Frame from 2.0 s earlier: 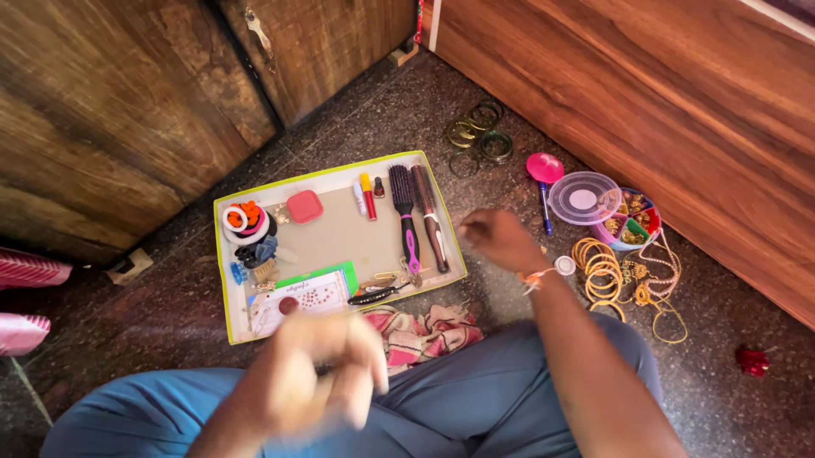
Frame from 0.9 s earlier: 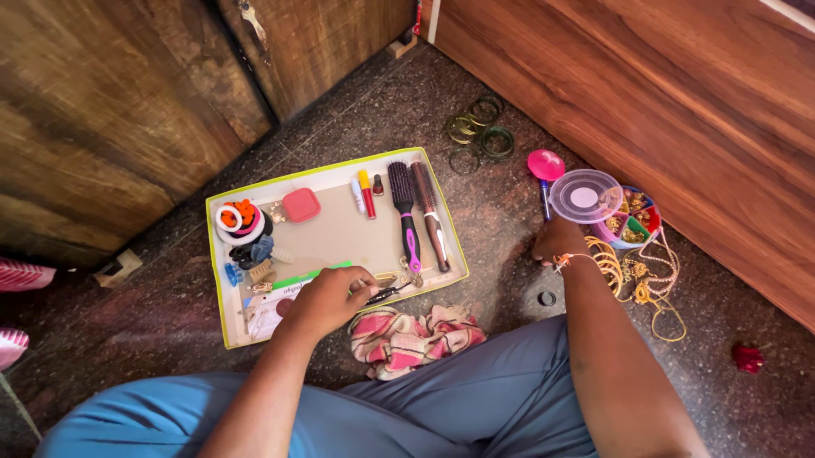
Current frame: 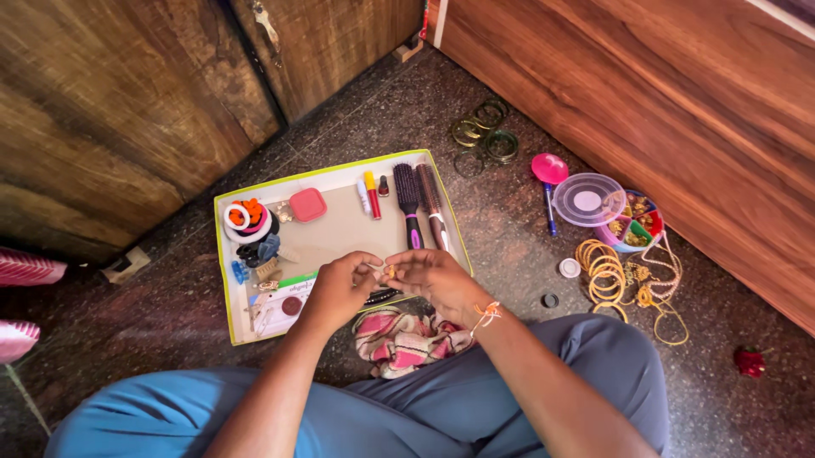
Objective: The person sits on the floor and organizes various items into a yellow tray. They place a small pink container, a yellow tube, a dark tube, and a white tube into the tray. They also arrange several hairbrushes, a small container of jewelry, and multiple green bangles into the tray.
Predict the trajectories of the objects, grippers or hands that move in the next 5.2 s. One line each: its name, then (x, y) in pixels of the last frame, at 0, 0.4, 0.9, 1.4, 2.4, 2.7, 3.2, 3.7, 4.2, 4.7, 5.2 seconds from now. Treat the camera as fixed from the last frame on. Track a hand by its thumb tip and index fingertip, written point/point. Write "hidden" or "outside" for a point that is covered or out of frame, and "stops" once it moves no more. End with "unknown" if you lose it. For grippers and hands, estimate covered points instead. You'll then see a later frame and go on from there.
right hand: (402, 273)/(392, 263) (392, 276)/(387, 264) (394, 275)/(386, 264) (394, 266)/(391, 259) (401, 277)/(393, 267) (398, 279)/(388, 268) (399, 270)/(391, 263) (423, 244)/(415, 241) (402, 270)/(394, 272) (389, 260)/(383, 255) (379, 269)/(375, 270)

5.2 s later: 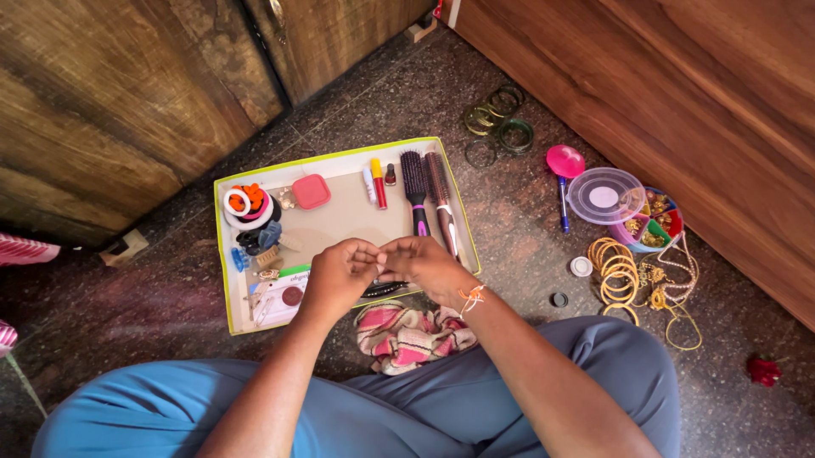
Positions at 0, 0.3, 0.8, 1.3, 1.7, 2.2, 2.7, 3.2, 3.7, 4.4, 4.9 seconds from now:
small gold jewelry piece: (408, 259) (418, 261) (433, 263) (438, 266) (438, 266) (438, 266) (438, 266) (438, 266) (438, 266) hidden hidden
blue pen: (563, 205) (563, 205) (563, 205) (563, 205) (563, 205) (563, 205) (563, 205) (558, 196) (510, 178) (385, 262) (308, 268)
left hand: (377, 265)/(379, 256) (376, 264)/(373, 255) (374, 264)/(373, 258) (373, 266)/(374, 260) (371, 266)/(371, 262) (370, 268)/(371, 264) (372, 269)/(372, 265) (378, 273)/(375, 269) (377, 272)/(375, 270) (372, 263)/(375, 252) (292, 267)/(295, 265)
right hand: (384, 259)/(380, 259) (401, 256)/(398, 245) (453, 260)/(445, 258) (458, 260)/(451, 256) (498, 233)/(494, 226) (463, 254)/(455, 252) (531, 207)/(529, 210) (549, 219)/(555, 216) (493, 212)/(496, 202) (401, 269)/(400, 263) (416, 245)/(416, 229)

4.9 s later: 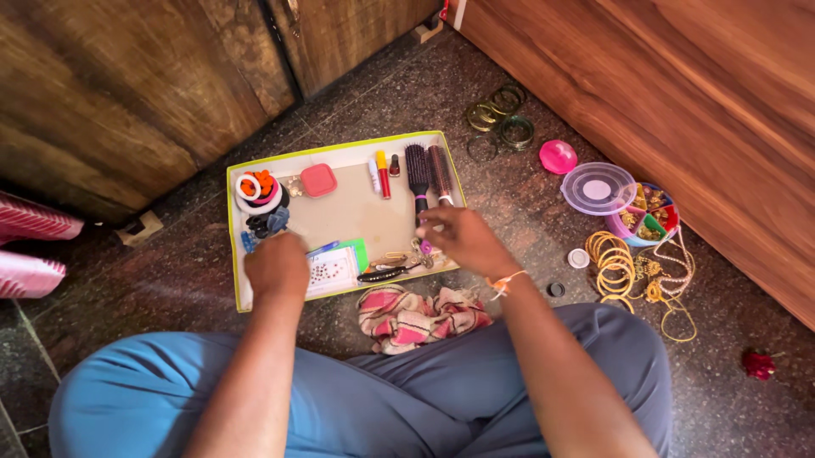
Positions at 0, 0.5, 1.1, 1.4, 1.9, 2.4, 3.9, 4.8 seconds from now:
blue pen: (313, 252) (302, 294) (281, 294) stops
clear round plastic lid: (599, 188) (599, 188) (599, 188) (604, 186) (584, 174) (510, 211) stops
round multicolored jewelry container: (644, 215) (644, 215) (644, 215) (644, 215) (644, 215) (644, 215) (619, 202) (609, 199)
left hand: (297, 253)/(300, 252) (310, 268)/(307, 260) (365, 259)/(362, 253) (364, 259)/(362, 254) (365, 258)/(361, 254) (365, 259)/(361, 255) (367, 262)/(364, 256) (381, 258)/(378, 257)
right hand: (417, 232)/(417, 219) (510, 224)/(507, 208) (572, 221)/(589, 201) (597, 198)/(599, 201) (598, 193)/(599, 186) (547, 221)/(540, 217) (567, 192)/(584, 179) (529, 155)/(527, 134)

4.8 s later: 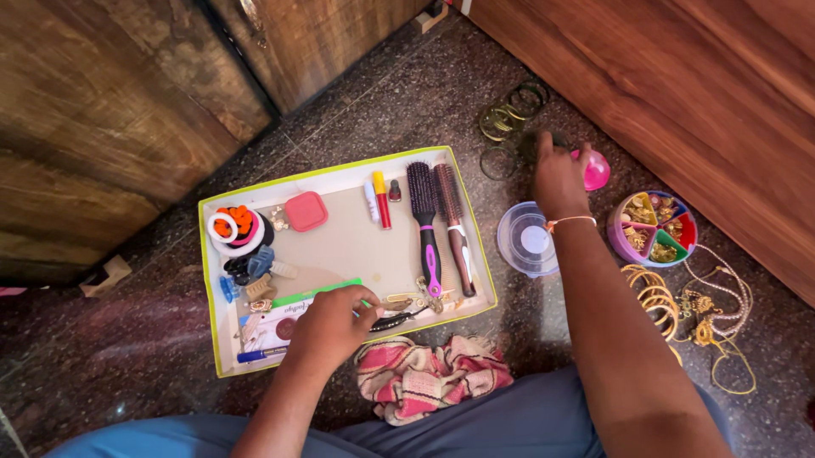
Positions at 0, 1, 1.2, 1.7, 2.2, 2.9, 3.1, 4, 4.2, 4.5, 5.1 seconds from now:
stack of dark green bangles: (540, 144) (554, 192) (513, 235) (399, 302) (381, 319) (368, 297) (367, 310) (378, 321) (393, 287) (406, 274) (390, 325)
left hand: (379, 311)/(375, 308) (379, 310)/(376, 302) (388, 314)/(387, 293) (407, 346)/(397, 261) (409, 349)/(406, 290) (397, 315)/(385, 285) (391, 311)/(393, 285) (379, 301)/(371, 253) (372, 290)/(372, 252) (401, 338)/(378, 255) (399, 354)/(412, 301)
right hand: (549, 165)/(546, 139) (568, 180)/(566, 158) (526, 207)/(512, 197) (426, 261)/(395, 262) (410, 284)/(365, 274) (388, 317)/(382, 258) (376, 364)/(358, 281) (367, 354)/(348, 305) (379, 321)/(369, 269) (384, 304)/(383, 256) (377, 331)/(370, 269)

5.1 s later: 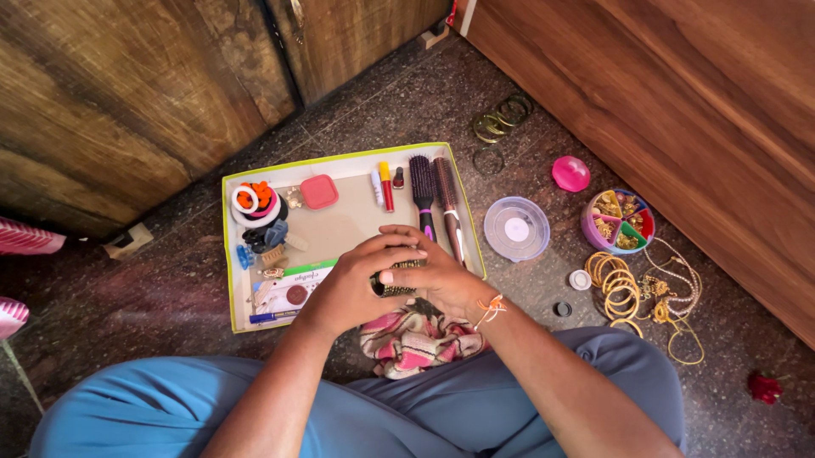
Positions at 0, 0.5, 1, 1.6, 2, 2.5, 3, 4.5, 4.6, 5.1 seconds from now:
stack of dark green bangles: (397, 276) (391, 260) (379, 253) (382, 256) (368, 261) (342, 238) (349, 236) (360, 187) (359, 187) (345, 182)
left hand: (404, 301)/(419, 254) (400, 281)/(404, 231) (391, 268)/(392, 228) (392, 274)/(396, 231) (379, 277)/(382, 234) (344, 253)/(349, 222) (358, 251)/(357, 218) (359, 212)/(366, 179) (360, 214)/(365, 174) (329, 242)/(331, 188)

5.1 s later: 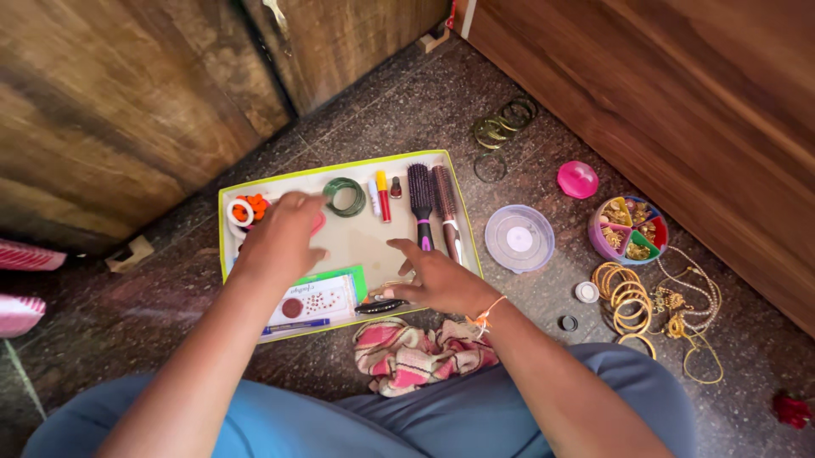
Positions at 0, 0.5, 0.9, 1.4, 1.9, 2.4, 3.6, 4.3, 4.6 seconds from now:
small pink square container: (315, 223) (302, 216) (310, 207) stops
bunch of olive-gold bangles: (503, 123) (503, 123) (503, 123) (503, 123) (503, 123) (503, 123) (490, 130) (484, 145) (482, 160)
left hand: (323, 257)/(325, 203) (332, 273)/(308, 232) (337, 252)/(306, 211) (355, 305)/(347, 268) (368, 305)/(366, 273) (377, 298)/(378, 268) (398, 301)/(397, 269) stops
right hand: (388, 296)/(390, 242) (396, 291)/(398, 246) (397, 284)/(399, 242) (461, 247)/(451, 231) (427, 283)/(417, 270) (442, 223)/(436, 210) (487, 154)/(506, 119) (488, 160)/(491, 153) (484, 176)/(490, 165)

